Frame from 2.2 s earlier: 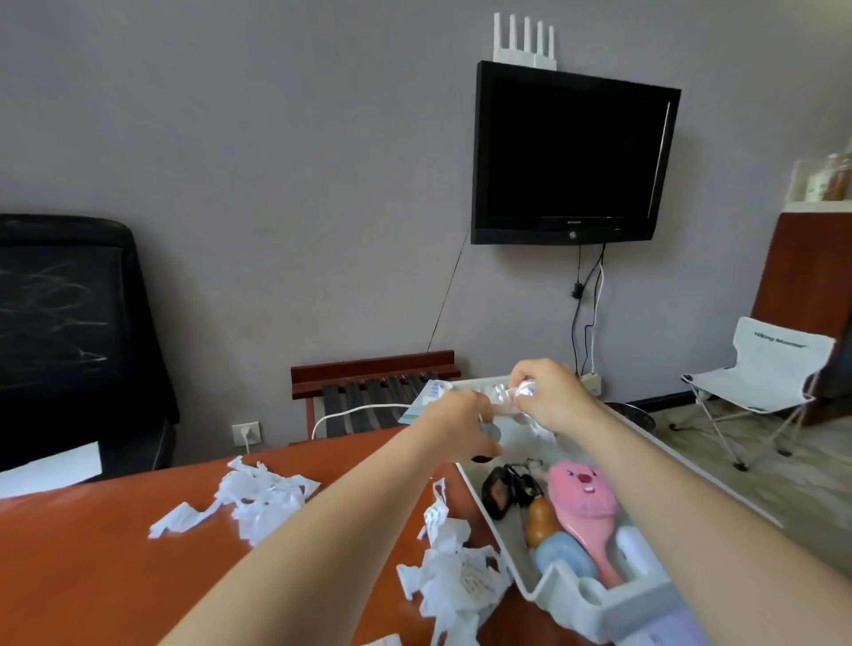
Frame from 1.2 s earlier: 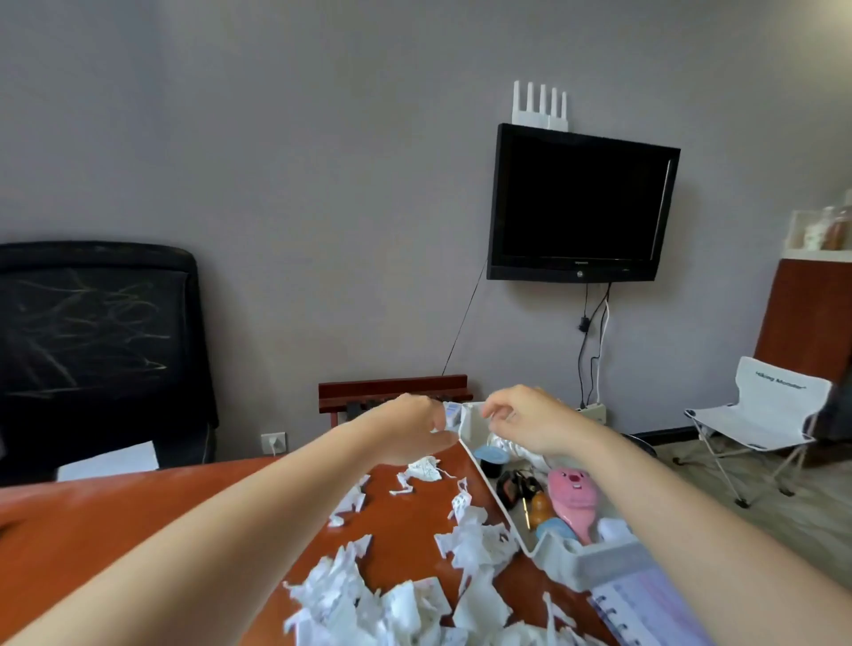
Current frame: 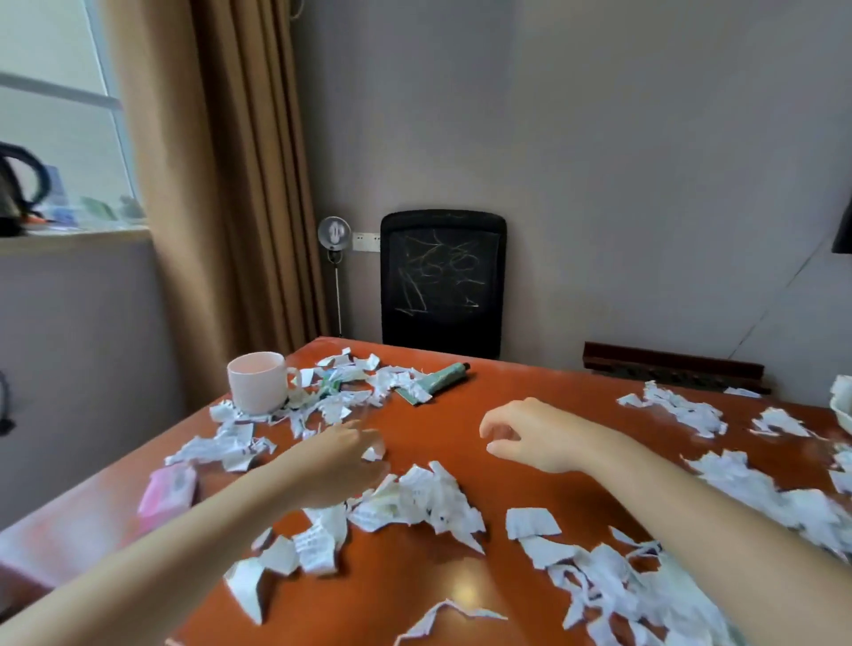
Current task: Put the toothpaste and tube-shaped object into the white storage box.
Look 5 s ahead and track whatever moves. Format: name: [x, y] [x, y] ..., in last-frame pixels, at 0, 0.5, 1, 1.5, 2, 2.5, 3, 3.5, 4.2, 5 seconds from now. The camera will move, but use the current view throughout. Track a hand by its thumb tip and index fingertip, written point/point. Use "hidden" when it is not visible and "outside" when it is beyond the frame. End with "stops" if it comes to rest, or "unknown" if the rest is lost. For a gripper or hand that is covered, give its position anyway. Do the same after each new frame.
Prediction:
teal toothpaste tube: [435, 382] [435, 382] [435, 382] [442, 393] [453, 391] [484, 390] [606, 363] outside outside outside
green and blue tube-shaped container: [328, 384] [338, 380] [349, 377] [358, 374] [364, 356] [401, 355] [522, 366] [768, 384] outside outside
left hand: [393, 460]/[394, 447] [341, 391]/[332, 375] [336, 381]/[323, 357] [359, 384]/[345, 374] [376, 360]/[362, 366] [410, 363]/[401, 369] [538, 364]/[518, 373] [780, 370]/[747, 375] outside outside
right hand: [484, 440]/[471, 427] [355, 460]/[347, 435] [441, 374]/[447, 358] [440, 375]/[453, 362] [443, 383]/[470, 364] [476, 381]/[484, 375] [577, 365]/[580, 359] [842, 373]/[842, 374] outside outside

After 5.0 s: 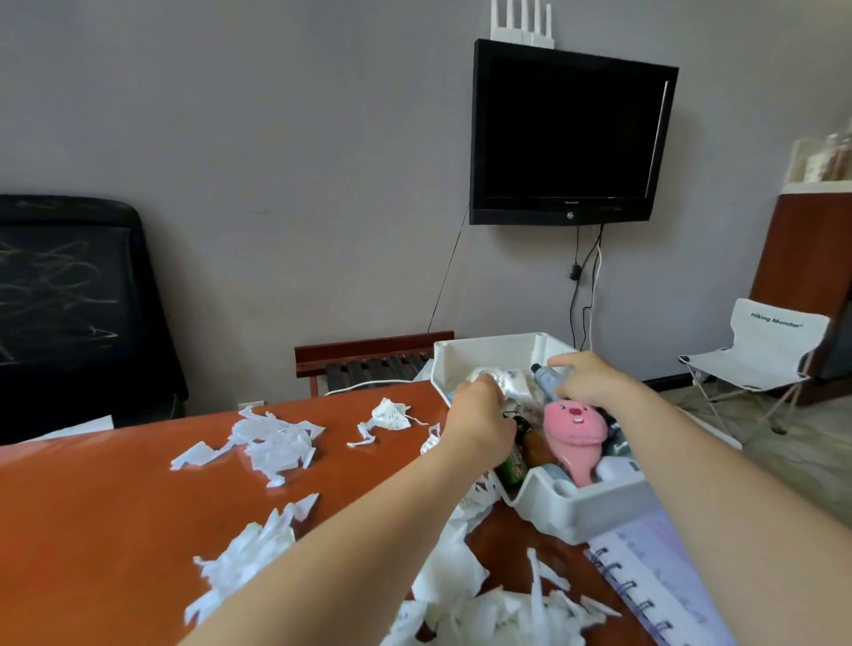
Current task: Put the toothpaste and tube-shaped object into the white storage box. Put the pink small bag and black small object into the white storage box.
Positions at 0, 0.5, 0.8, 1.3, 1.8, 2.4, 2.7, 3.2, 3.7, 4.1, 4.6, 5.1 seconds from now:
left hand: [501, 414]/[495, 392] [497, 379]/[494, 384] [454, 373]/[448, 399] outside unknown
right hand: [558, 386]/[546, 362] [555, 357]/[533, 360] [495, 352]/[480, 360] outside/[14, 578] unknown

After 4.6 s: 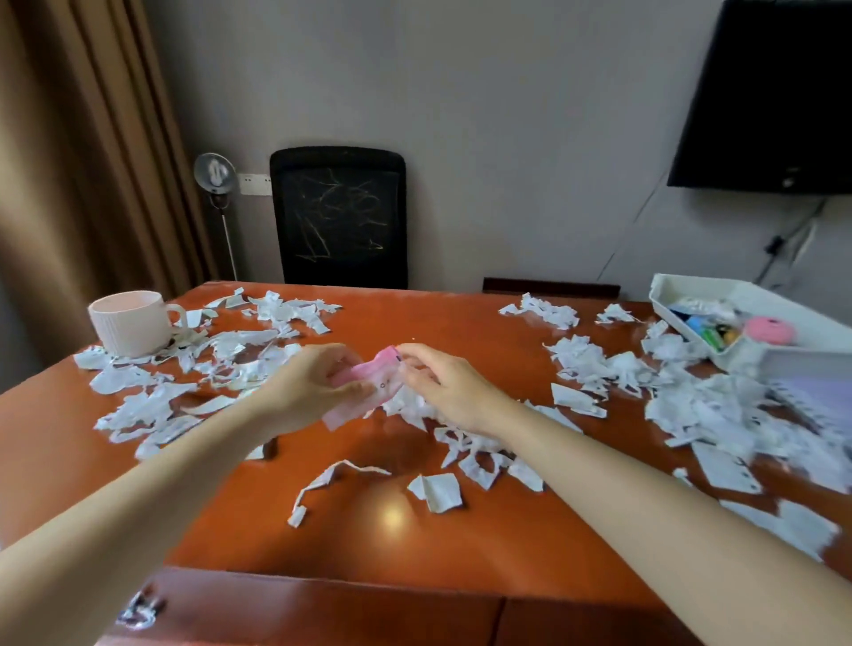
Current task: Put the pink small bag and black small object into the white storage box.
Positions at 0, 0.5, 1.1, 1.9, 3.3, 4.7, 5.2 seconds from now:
small pink bag: [366, 385] [559, 371] [705, 306] [797, 305] [808, 335] hidden hidden
small black object: hidden hidden hidden hidden [719, 310] [737, 333] hidden
bunch of written paper scraps: [364, 388] [383, 383] stops
left hand: [376, 380]/[369, 372] [557, 369]/[549, 359] [667, 298]/[654, 293] [738, 404]/[739, 382] [703, 319]/[706, 329] [749, 324]/[743, 336] [650, 317]/[642, 326]
right hand: [398, 365]/[394, 345] [574, 362]/[572, 358] [729, 307]/[732, 310] [836, 314]/[834, 307] [826, 312]/[816, 317] [741, 304]/[730, 313] [664, 302]/[656, 313]

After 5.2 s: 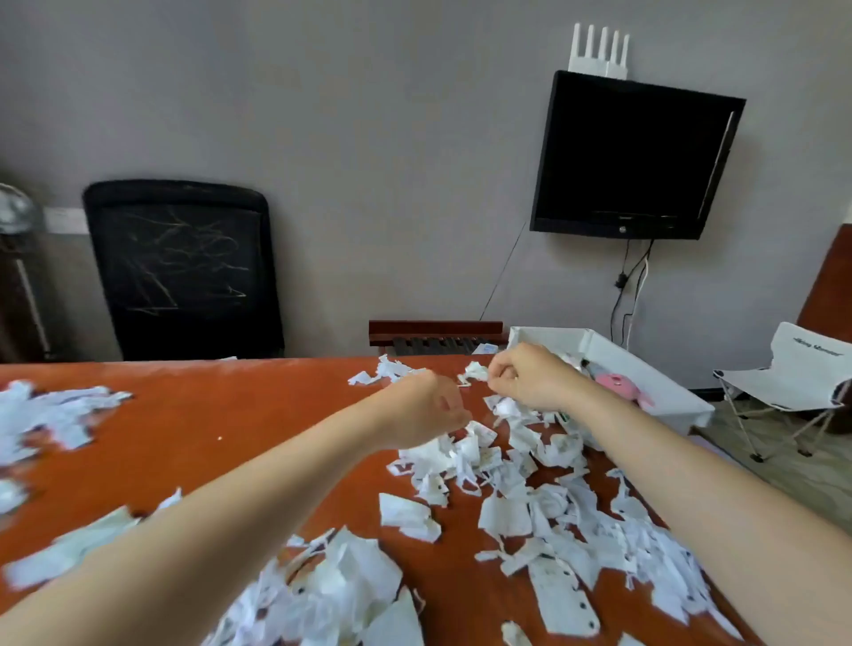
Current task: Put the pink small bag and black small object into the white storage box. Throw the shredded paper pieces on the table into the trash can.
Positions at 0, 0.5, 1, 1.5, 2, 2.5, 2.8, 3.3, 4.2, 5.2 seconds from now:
bunch of written paper scraps: [80, 549] [80, 549] [80, 549] [128, 554] [90, 531] [54, 545] [42, 556] [100, 527] [110, 486] outside
left hand: [471, 407]/[468, 413] [150, 619]/[171, 590] outside outside outside outside outside outside outside outside
right hand: [495, 378]/[489, 389] [293, 553]/[289, 545] outside outside/[91, 547] [17, 576]/[92, 488] [15, 584]/[62, 535] outside/[6, 514] outside/[9, 506] [92, 452]/[89, 477] outside

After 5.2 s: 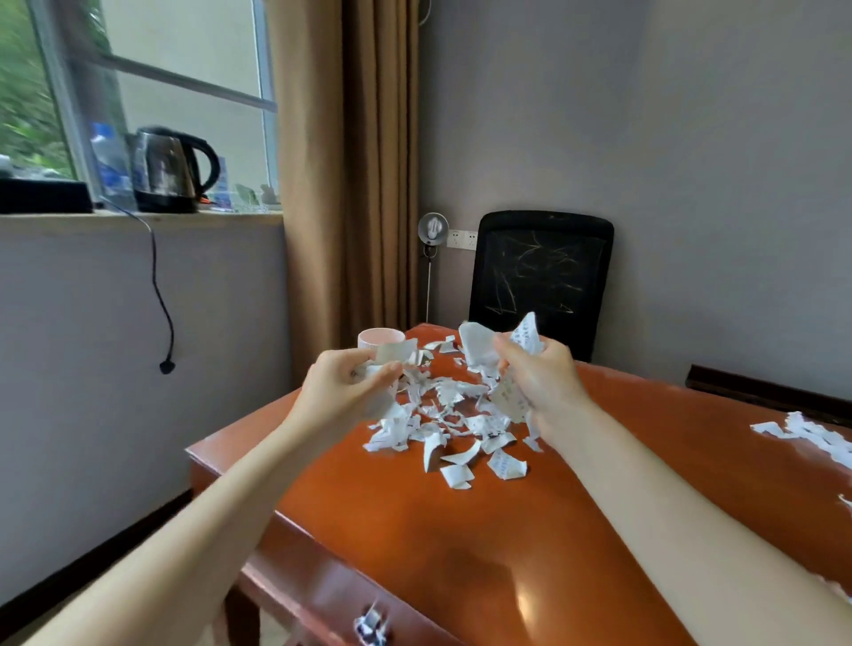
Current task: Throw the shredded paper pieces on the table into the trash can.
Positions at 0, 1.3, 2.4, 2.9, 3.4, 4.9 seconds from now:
small bunch of paper scraps: [386, 369] outside outside outside outside hidden
bunch of written paper scraps: [503, 362] outside hidden hidden hidden hidden
bunch of crumpled paper shreds: [394, 429] [394, 429] [394, 429] [394, 429] [394, 429] [392, 411]
left hand: [399, 359]/[387, 385] outside outside outside [86, 596]/[102, 586] [416, 408]/[376, 379]
right hand: [495, 329]/[508, 332] outside outside outside [131, 566]/[123, 571] [458, 407]/[491, 378]

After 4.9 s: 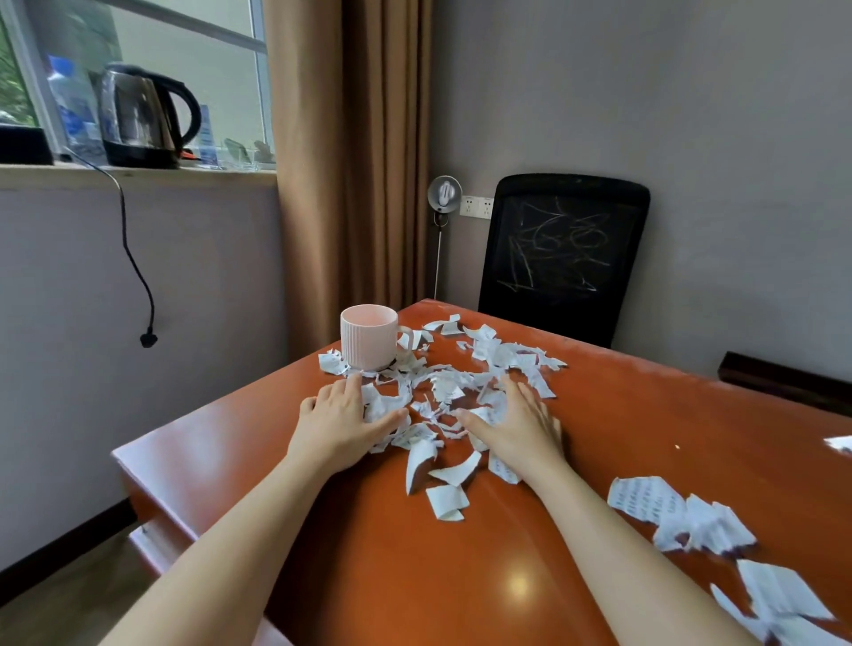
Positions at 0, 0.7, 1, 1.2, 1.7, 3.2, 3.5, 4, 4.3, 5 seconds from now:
bunch of crumpled paper shreds: [379, 406] [391, 411] [391, 412] [392, 405] [387, 416] [421, 403] [408, 407] [417, 411] [406, 406] [345, 322]
bunch of torn white paper pieces: [489, 418] [484, 421] [499, 411] [520, 404] [508, 454] [528, 428] [535, 417] [462, 439] [462, 433] [454, 373]
left hand: [406, 406]/[362, 367] [410, 418]/[389, 389] [412, 414]/[387, 391] [398, 406]/[386, 402] [399, 407]/[388, 438] [421, 400]/[424, 421] [418, 396]/[414, 426] [432, 409]/[422, 434] [425, 396]/[425, 425] [353, 333]/[350, 347]
right hand: [458, 406]/[501, 370] [468, 416]/[467, 409] [482, 399]/[483, 400] [510, 386]/[506, 392] [491, 414]/[512, 451] [526, 393]/[525, 399] [539, 383]/[537, 390] [434, 414]/[438, 417] [448, 410]/[453, 424] [452, 331]/[450, 348]

